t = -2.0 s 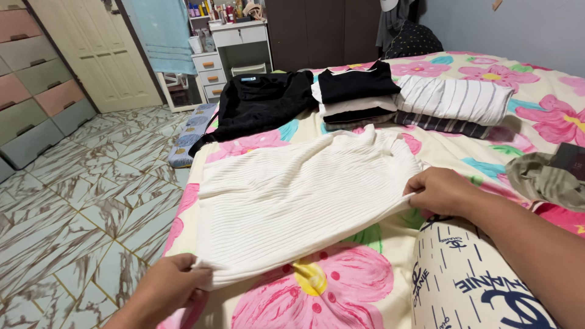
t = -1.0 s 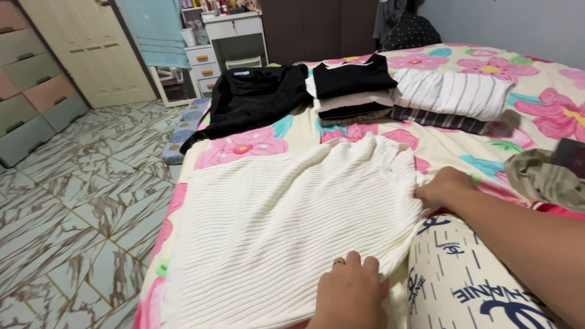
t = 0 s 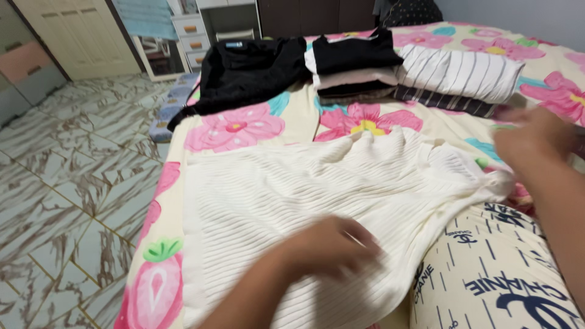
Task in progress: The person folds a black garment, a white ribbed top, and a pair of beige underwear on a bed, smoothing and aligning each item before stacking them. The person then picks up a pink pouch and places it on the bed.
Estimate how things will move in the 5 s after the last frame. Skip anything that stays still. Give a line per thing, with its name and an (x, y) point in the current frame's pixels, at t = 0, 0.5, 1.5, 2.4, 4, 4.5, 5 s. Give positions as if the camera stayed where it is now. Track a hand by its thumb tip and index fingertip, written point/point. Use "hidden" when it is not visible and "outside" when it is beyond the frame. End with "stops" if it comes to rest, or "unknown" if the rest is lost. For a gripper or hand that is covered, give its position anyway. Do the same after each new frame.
white ribbed top: (315, 206) (315, 231) (320, 227) (335, 216) (301, 197) (398, 57) (331, 172)
left hand: (375, 254)/(370, 253) (206, 176)/(189, 180) (194, 164)/(184, 150) (313, 166)/(303, 146) (301, 87)/(290, 74) (257, 25)/(228, 19) (222, 149)/(178, 160)
right hand: (501, 131)/(509, 124) (354, 145)/(366, 150) (350, 129)/(348, 126) (410, 126)/(406, 124) (330, 166)/(332, 168) (349, 47)/(330, 19) (294, 264)/(260, 251)

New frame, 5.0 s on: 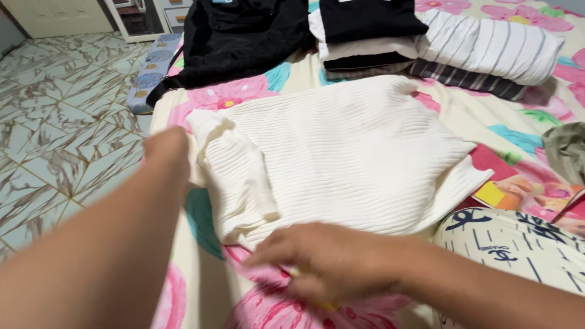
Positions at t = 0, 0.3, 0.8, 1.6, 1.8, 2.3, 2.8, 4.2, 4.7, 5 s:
white ribbed top: (334, 157) (329, 167) (334, 167) (322, 171) (320, 177) (315, 186) (315, 186) (339, 187) (325, 180) (322, 184)
left hand: (203, 129)/(151, 143) (284, 179)/(213, 155) (214, 182)/(203, 190) (164, 265)/(137, 251) (175, 271)/(147, 255) (309, 195)/(280, 163) (314, 165)/(295, 136) (275, 103)/(274, 95) (331, 125)/(327, 105) (283, 138)/(268, 114)
right hand: (296, 277)/(255, 260) (378, 154)/(387, 126) (455, 166)/(453, 164) (542, 161)/(533, 142) (520, 185)/(524, 169) (335, 161)/(353, 128) (320, 163)/(317, 133) (412, 94)/(406, 79) (341, 137)/(337, 109) (383, 128)/(396, 102)

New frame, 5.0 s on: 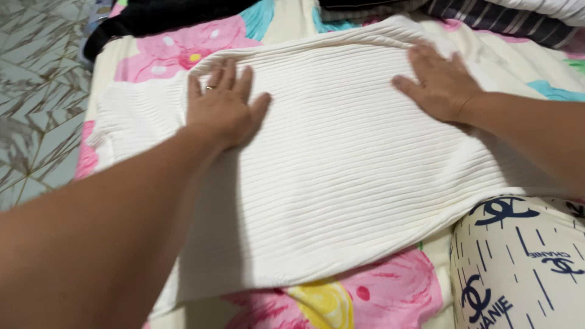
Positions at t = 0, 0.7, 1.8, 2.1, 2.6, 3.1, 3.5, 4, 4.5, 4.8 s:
white ribbed top: (320, 160) (320, 160) (296, 151) (298, 146) (298, 160) (316, 115) (302, 105) (299, 109) (296, 108) (300, 102)
left hand: (269, 95)/(249, 65) (211, 154)/(175, 125) (298, 220)/(265, 176) (171, 261)/(160, 234) (219, 259)/(215, 223) (103, 162)/(109, 157) (118, 153)/(111, 171) (125, 159)/(95, 174) (362, 145)/(363, 130) (343, 145)/(342, 130)
right hand: (393, 80)/(409, 47) (433, 85)/(464, 54) (421, 142)/(436, 157) (475, 136)/(473, 148) (491, 181)/(489, 173) (516, 59)/(507, 61) (452, 79)/(475, 78) (443, 84)/(463, 73) (444, 89)/(460, 92) (450, 92)/(459, 93)

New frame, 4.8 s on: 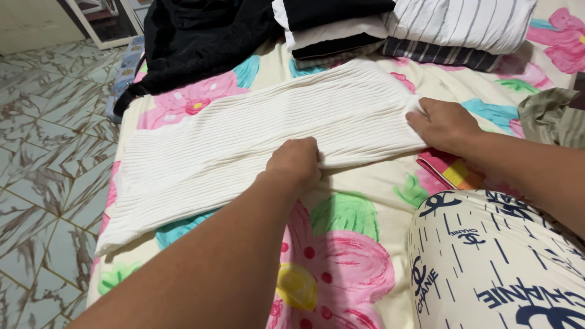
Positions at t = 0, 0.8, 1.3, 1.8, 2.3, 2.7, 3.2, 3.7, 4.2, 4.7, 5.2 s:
white ribbed top: (270, 139) (298, 162) (286, 160) (290, 171) (293, 170) (296, 160) (306, 163) (294, 177) (292, 171) stops
left hand: (319, 171)/(317, 159) (248, 186)/(236, 171) (134, 212)/(128, 219) (131, 250)/(134, 257) (125, 255)/(123, 268) (234, 231)/(223, 227) (267, 246)/(256, 241) (306, 240)/(274, 202) (361, 222)/(354, 208) (364, 209)/(358, 203) (370, 225)/(369, 218)
right hand: (408, 117)/(419, 118) (356, 147)/(349, 131) (289, 232)/(290, 212) (302, 246)/(303, 233) (300, 249)/(309, 240) (251, 208)/(249, 201) (243, 188)/(246, 182) (338, 171)/(341, 166) (434, 145)/(427, 127) (442, 136)/(447, 139) (461, 154)/(472, 141)

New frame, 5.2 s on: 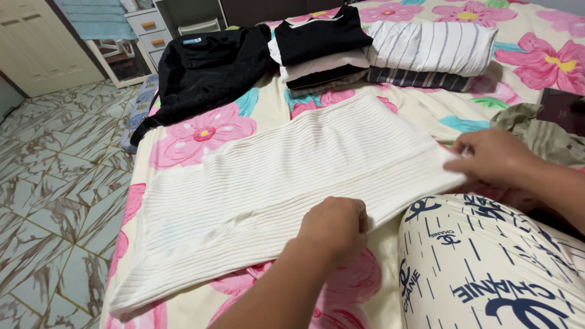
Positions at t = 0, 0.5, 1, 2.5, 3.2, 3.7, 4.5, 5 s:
white ribbed top: (288, 190) (293, 181) (294, 182) (275, 221) (318, 202) (310, 202) (287, 217) (302, 210)
left hand: (363, 235)/(362, 229) (307, 207)/(300, 204) (251, 225)/(221, 200) (156, 229)/(153, 216) (297, 176)/(301, 168) (294, 183)/(300, 182) (150, 213)/(139, 225) (170, 181)/(155, 174)
right hand: (448, 167)/(458, 155) (382, 184)/(384, 175) (263, 230)/(263, 187) (295, 207)/(277, 199) (391, 118)/(382, 113) (440, 139)/(436, 133) (292, 202)/(276, 190) (316, 171)/(305, 157)

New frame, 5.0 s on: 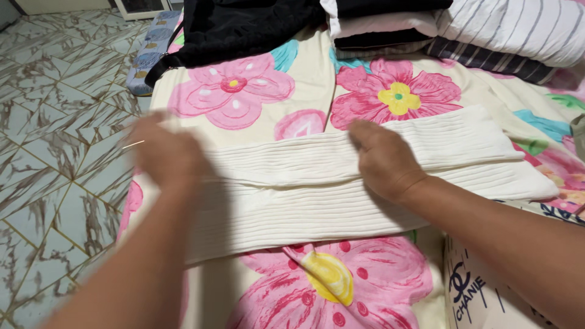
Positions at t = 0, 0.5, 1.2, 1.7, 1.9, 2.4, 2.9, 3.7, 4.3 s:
white ribbed top: (334, 187) (334, 187) (334, 187) (318, 186) (318, 185) (325, 185) (315, 179) (260, 206) (238, 196)
left hand: (187, 131)/(171, 120) (306, 158)/(264, 128) (335, 198)/(305, 160) (270, 209)/(235, 174) (285, 192)/(263, 154) (324, 197)/(291, 161) (371, 199)/(349, 167) (238, 180)/(208, 176) (158, 161)/(147, 161)
right hand: (357, 145)/(345, 127) (379, 138)/(415, 112) (394, 152)/(407, 123) (513, 138)/(513, 131) (498, 143)/(509, 146) (468, 148)/(513, 150) (451, 134)/(479, 115) (330, 172)/(324, 155) (289, 198)/(279, 168)

